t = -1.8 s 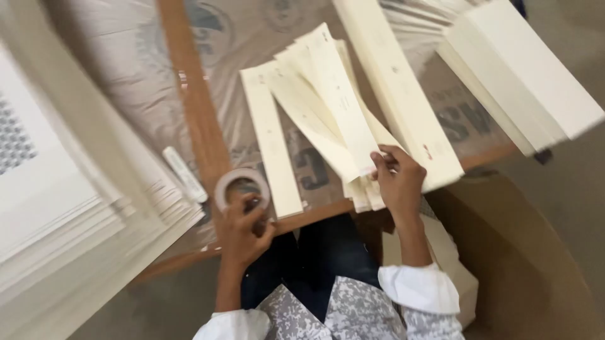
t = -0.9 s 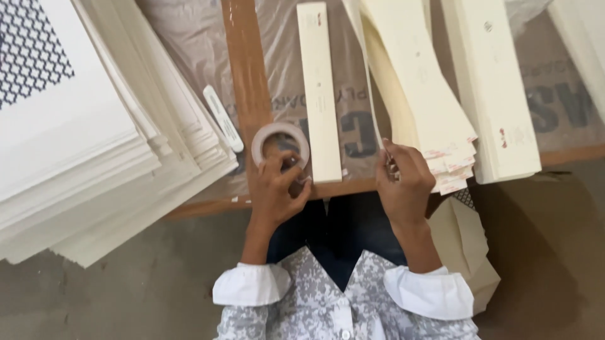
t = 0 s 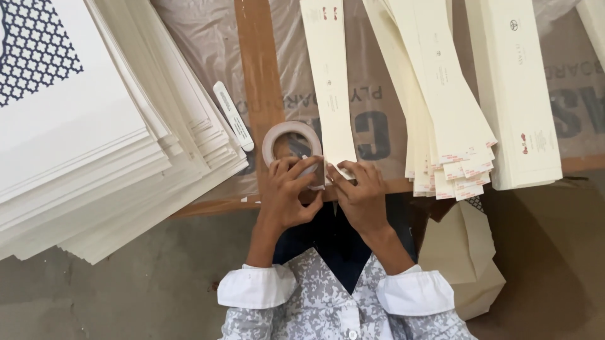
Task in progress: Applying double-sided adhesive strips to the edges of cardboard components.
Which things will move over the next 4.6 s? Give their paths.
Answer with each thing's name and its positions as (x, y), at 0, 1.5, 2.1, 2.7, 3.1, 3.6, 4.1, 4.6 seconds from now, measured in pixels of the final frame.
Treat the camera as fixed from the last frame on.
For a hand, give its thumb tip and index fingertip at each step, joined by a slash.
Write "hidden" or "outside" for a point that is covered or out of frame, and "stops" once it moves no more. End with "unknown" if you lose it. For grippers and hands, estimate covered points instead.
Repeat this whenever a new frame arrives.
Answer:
roll of double-sided tape: (292, 148) (292, 139) (291, 138) (290, 139) (287, 136) (291, 146) stops
cream cardboard strip: (332, 90) (334, 91) (333, 104) (334, 111) (334, 111) (334, 111) (329, 151) (330, 153)
left hand: (319, 196)/(315, 182) (315, 189)/(316, 170) (315, 188)/(313, 176) (318, 186)/(314, 174) (330, 188)/(312, 159) (321, 174)/(312, 173) (319, 173)/(311, 168) (319, 172)/(313, 165)
right hand: (333, 183)/(328, 167) (349, 174)/(355, 159) (340, 180)/(350, 164) (322, 182)/(328, 178) (330, 191)/(336, 191) (355, 175)/(362, 177) stops

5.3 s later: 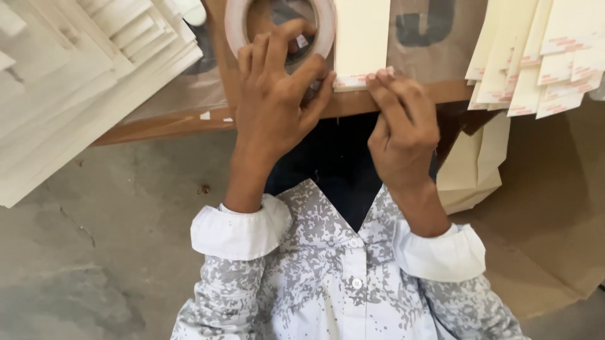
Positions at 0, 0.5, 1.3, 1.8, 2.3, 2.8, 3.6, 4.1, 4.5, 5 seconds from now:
roll of double-sided tape: (280, 25) (283, 14) (278, 23) (272, 33) (277, 32) (277, 10) (274, 13) (273, 27) (271, 29) (274, 35)
cream cardboard strip: (362, 36) (368, 1) outside outside outside (550, 46) stops
cream cardboard strip: hidden hidden hidden hidden outside outside outside (363, 46) (362, 50) (365, 56)
left hand: (328, 76)/(319, 69) (330, 91)/(322, 74) (328, 99)/(319, 70) (318, 103)/(309, 83) (318, 102)/(311, 80) (326, 100)/(323, 73) (323, 87)/(314, 70) (324, 83)/(309, 81) (325, 86)/(311, 82) (329, 84)/(314, 76)
right hand: (384, 99)/(373, 81) (368, 107)/(343, 70) (343, 72)/(395, 49) (387, 60)/(410, 50) (576, 53)/outside (337, 88)/(346, 75) (392, 82)/(398, 82) (387, 80)/(392, 80) (383, 82)/(392, 84) (384, 87)/(395, 88)

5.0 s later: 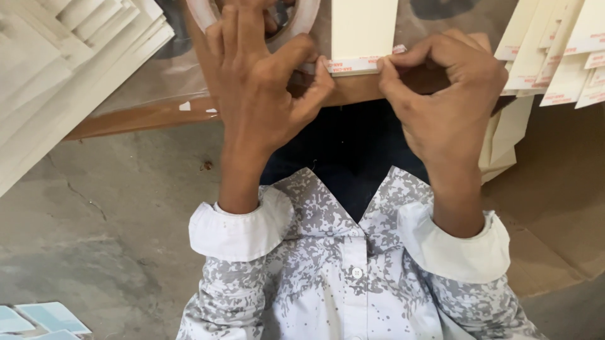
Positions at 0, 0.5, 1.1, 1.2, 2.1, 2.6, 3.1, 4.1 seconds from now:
roll of double-sided tape: (253, 6) outside (245, 1) (244, 5) outside outside outside outside
cream cardboard strip: (363, 28) (356, 18) (355, 23) (355, 26) outside outside outside hidden
left hand: (322, 64)/(304, 55) (318, 56)/(297, 55) (314, 65)/(295, 65) (315, 67)/(296, 65) (311, 58)/(296, 55) (305, 62)/(294, 59) (303, 71)/(293, 59) (317, 66)/(301, 54)
right hand: (387, 65)/(400, 66) (394, 45)/(423, 53) (381, 99)/(354, 63) (380, 99)/(342, 66) (336, 36)/outside (374, 14)/(403, 10) (511, 16)/outside (401, 36)/outside

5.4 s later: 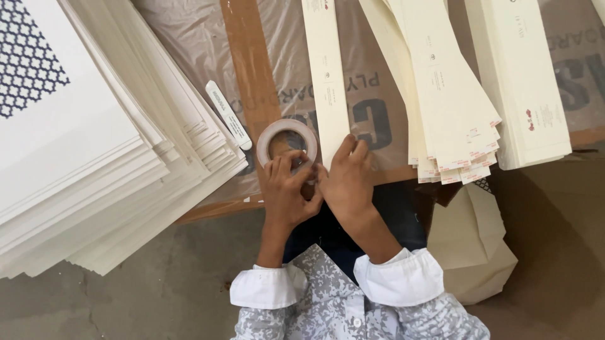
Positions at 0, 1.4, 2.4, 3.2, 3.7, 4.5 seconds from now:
cream cardboard strip: (329, 90) (332, 100) (334, 91) (337, 108) (337, 140) (339, 144)
left hand: (320, 183)/(313, 173) (330, 190)/(309, 172) (321, 191)/(317, 168) (324, 186)/(311, 164) (323, 175)/(314, 169) (323, 178)/(315, 175)
right hand: (317, 167)/(349, 140) (307, 26)/outside (335, 165)/(337, 150) (341, 180)/(346, 175) (357, 178)/(363, 175) (357, 180)/(365, 180)

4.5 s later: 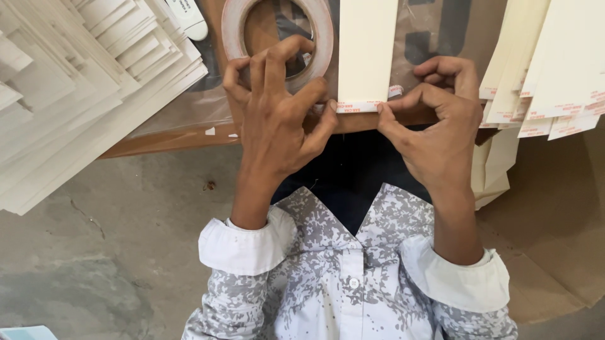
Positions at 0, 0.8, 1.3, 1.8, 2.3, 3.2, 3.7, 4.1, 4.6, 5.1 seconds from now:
roll of double-sided tape: (278, 36) (276, 37) (276, 40) (276, 41) (281, 41) (287, 33) (288, 44) (286, 44) (282, 41) (282, 38)
cream cardboard strip: (366, 47) (365, 54) (363, 52) (364, 50) (366, 44) outside outside outside outside outside
left hand: (333, 104)/(320, 98) (332, 103)/(320, 101) (331, 106)/(320, 99) (331, 112)/(318, 99) (338, 120)/(325, 110) (330, 129)/(318, 118) (325, 132)/(318, 124) (324, 132)/(318, 124) (323, 127)/(316, 118) (325, 127)/(316, 116)
right hand: (383, 110)/(396, 111) (383, 112)/(395, 110) (400, 98)/(420, 99) (365, 136)/(354, 109) (353, 139)/(343, 104) (343, 90)/(400, 68) (362, 90)/(400, 78) (393, 80)/(402, 80) (388, 76)/(411, 56) (344, 95)/(390, 70)

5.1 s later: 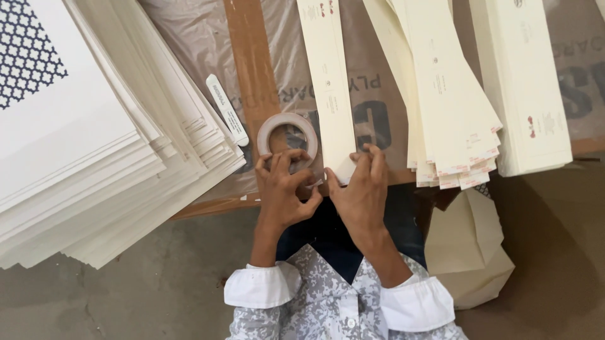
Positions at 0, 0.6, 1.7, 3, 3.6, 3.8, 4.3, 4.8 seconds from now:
cream cardboard strip: (331, 94) (333, 94) (323, 92) (445, 73) (444, 78) (439, 75) stops
cream cardboard strip: hidden hidden hidden (349, 109) (349, 109) (349, 109) (348, 106) (325, 89)
left hand: (317, 192)/(310, 185) (315, 192)/(308, 185) (316, 192)/(309, 184) (323, 201)/(325, 195) (324, 194)/(306, 197) (323, 194)/(310, 195) (326, 189)/(307, 189) (323, 189)/(306, 191)
right hand: (328, 171)/(354, 155) (329, 169)/(361, 150) (332, 163)/(354, 141) (477, 134)/(488, 119) (471, 133)/(481, 129) (465, 128)/(490, 122) (341, 156)/(368, 130) (322, 130)/(353, 98)

